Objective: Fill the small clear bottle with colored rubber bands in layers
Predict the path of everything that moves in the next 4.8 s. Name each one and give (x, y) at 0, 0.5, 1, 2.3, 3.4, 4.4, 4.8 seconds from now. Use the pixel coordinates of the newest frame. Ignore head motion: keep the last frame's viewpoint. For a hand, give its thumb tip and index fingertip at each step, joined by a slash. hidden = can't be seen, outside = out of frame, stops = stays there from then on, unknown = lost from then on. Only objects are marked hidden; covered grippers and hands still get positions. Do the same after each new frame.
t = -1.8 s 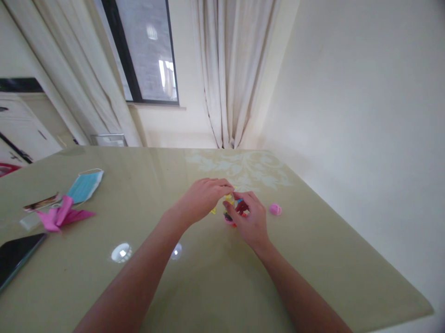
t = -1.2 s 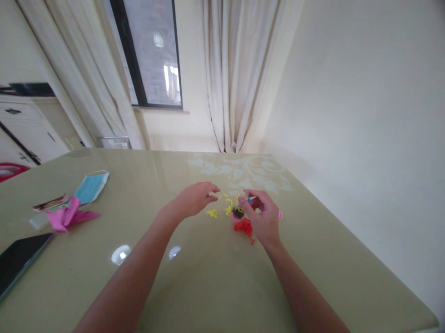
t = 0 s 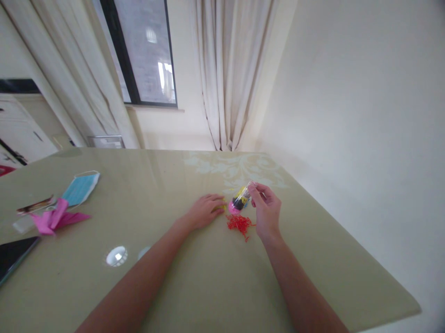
small clear bottle: (240, 200) (239, 200) (239, 201) (219, 216) stops
bunch of yellow rubber bands: (223, 208) (219, 212) hidden (218, 195) (220, 206) stops
left hand: (225, 210)/(228, 207) (218, 206)/(224, 204) (221, 211)/(226, 213) (221, 191)/(225, 196) (216, 202)/(220, 210) (223, 200)/(223, 206) (220, 196)/(225, 205)
right hand: (250, 186)/(250, 185) (248, 186)/(249, 186) (248, 186)/(248, 186) (218, 207)/(221, 205) stops

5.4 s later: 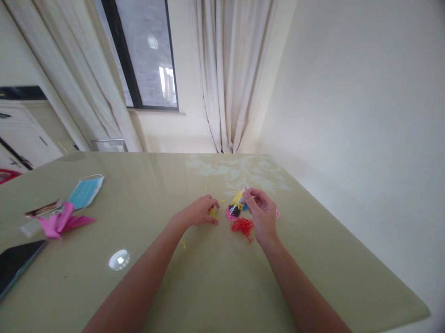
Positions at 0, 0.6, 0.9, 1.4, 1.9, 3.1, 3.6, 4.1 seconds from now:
small clear bottle: (236, 205) (229, 212) (224, 216) (226, 216) (226, 217) (226, 215) stops
bunch of yellow rubber bands: (238, 199) (229, 205) (224, 208) (226, 205) stops
left hand: (216, 223)/(219, 209) (215, 202)/(216, 205) (226, 187)/(224, 188) (228, 194)/(231, 199) (225, 201)/(232, 206) (222, 200)/(227, 208) (221, 197)/(227, 204) (220, 194)/(225, 198)
right hand: (245, 192)/(245, 192) (233, 199)/(234, 196) (225, 205)/(227, 201) stops

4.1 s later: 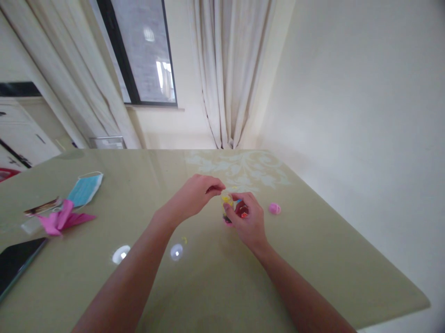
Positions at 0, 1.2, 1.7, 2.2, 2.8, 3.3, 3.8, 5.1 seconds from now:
small clear bottle: (227, 207) (256, 194) (254, 195) (242, 202) (234, 207) (233, 211) stops
bunch of yellow rubber bands: (227, 200) (257, 187) (254, 189) (241, 196) (233, 198) (233, 204) (234, 203) (235, 208)
single yellow rubber band: (185, 240) (185, 240) (185, 240) (185, 240) (189, 232) hidden hidden hidden
left hand: (221, 189)/(226, 193) (224, 189)/(225, 190) (231, 188)/(232, 190) (183, 227)/(183, 229) (187, 224)/(188, 229) (232, 192)/(235, 199) (221, 200)/(233, 209) (235, 212)/(236, 211)
right hand: (227, 203)/(229, 198) (262, 180)/(264, 181) (258, 182)/(260, 183) (244, 190)/(246, 188) (235, 197)/(237, 194) (232, 202)/(233, 198) (232, 204)/(234, 199) (238, 201)/(237, 195)

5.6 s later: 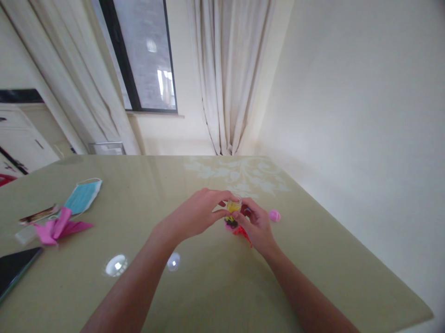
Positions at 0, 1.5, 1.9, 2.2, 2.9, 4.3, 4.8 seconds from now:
small clear bottle: (232, 215) (230, 219) (226, 219) (227, 217) (230, 216) (233, 207) (193, 213)
bunch of yellow rubber bands: (233, 209) (228, 212) (225, 214) (227, 212) (230, 212) (232, 204) (193, 213)
left hand: (235, 211)/(240, 203) (213, 208)/(212, 203) (221, 205)/(222, 202) (220, 200)/(224, 202) (213, 205)/(231, 209) (238, 211)/(233, 200) (199, 217)/(193, 207)
right hand: (232, 211)/(231, 204) (225, 215)/(227, 208) (221, 220)/(223, 211) (224, 217)/(226, 208) (227, 214)/(228, 206) (246, 199)/(237, 193) (242, 232)/(240, 223)

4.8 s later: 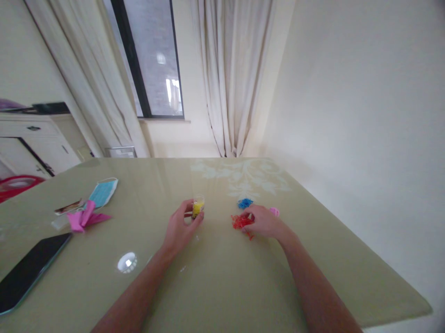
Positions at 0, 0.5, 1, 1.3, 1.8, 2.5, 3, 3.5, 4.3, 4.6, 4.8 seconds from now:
bunch of red rubber bands: (242, 221) (244, 212) (215, 197) (210, 199) (206, 203) (209, 207) (204, 204) stops
right hand: (243, 229)/(242, 220) (244, 213)/(243, 215) (213, 202)/(214, 203) (209, 202)/(209, 206) (206, 202)/(207, 209) (212, 205)/(211, 208) (208, 201)/(207, 208) (209, 200)/(204, 204) (207, 201)/(207, 202) (208, 199)/(204, 202) (208, 196)/(204, 196)

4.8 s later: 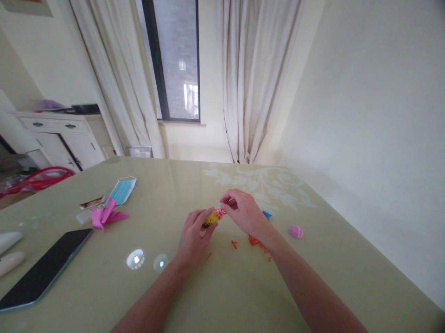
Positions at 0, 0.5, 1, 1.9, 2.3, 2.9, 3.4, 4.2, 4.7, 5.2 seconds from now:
small clear bottle: (212, 217) (213, 217) (209, 217) (203, 212) (204, 211) (219, 223) (222, 226) (216, 217) (218, 223) (219, 224)
bunch of yellow rubber bands: (212, 218) (212, 219) (208, 218) (203, 213) (202, 214) (217, 224) (220, 227) (215, 220) (216, 225) (217, 226)
bunch of red rubber bands: (220, 213) (219, 213) (213, 215) (203, 206) (206, 207) (225, 220) (227, 223) (215, 213) (221, 218) (224, 219)
small clump of red rubber bands: (254, 241) (254, 241) (254, 241) (254, 241) (254, 241) (254, 241) (256, 239) (258, 237) (259, 237) (264, 235)
few red rubber bands: (234, 244) (234, 244) (234, 244) (233, 239) (209, 256) (242, 217) (234, 222) hidden hidden hidden
left hand: (213, 220)/(214, 209) (212, 221)/(214, 209) (211, 219)/(212, 207) (208, 211)/(203, 205) (210, 214)/(206, 203) (221, 226)/(223, 214) (226, 231)/(226, 217) (221, 220)/(213, 211) (222, 224)/(217, 214) (223, 227)/(220, 217)
right hand: (225, 205)/(221, 204) (223, 209)/(221, 212) (224, 225)/(214, 225) (235, 241)/(233, 245) (209, 252)/(206, 258) (242, 212)/(241, 214) (237, 219)/(233, 218) (254, 240)/(253, 225) (252, 239)/(253, 237) (255, 221)/(255, 223)

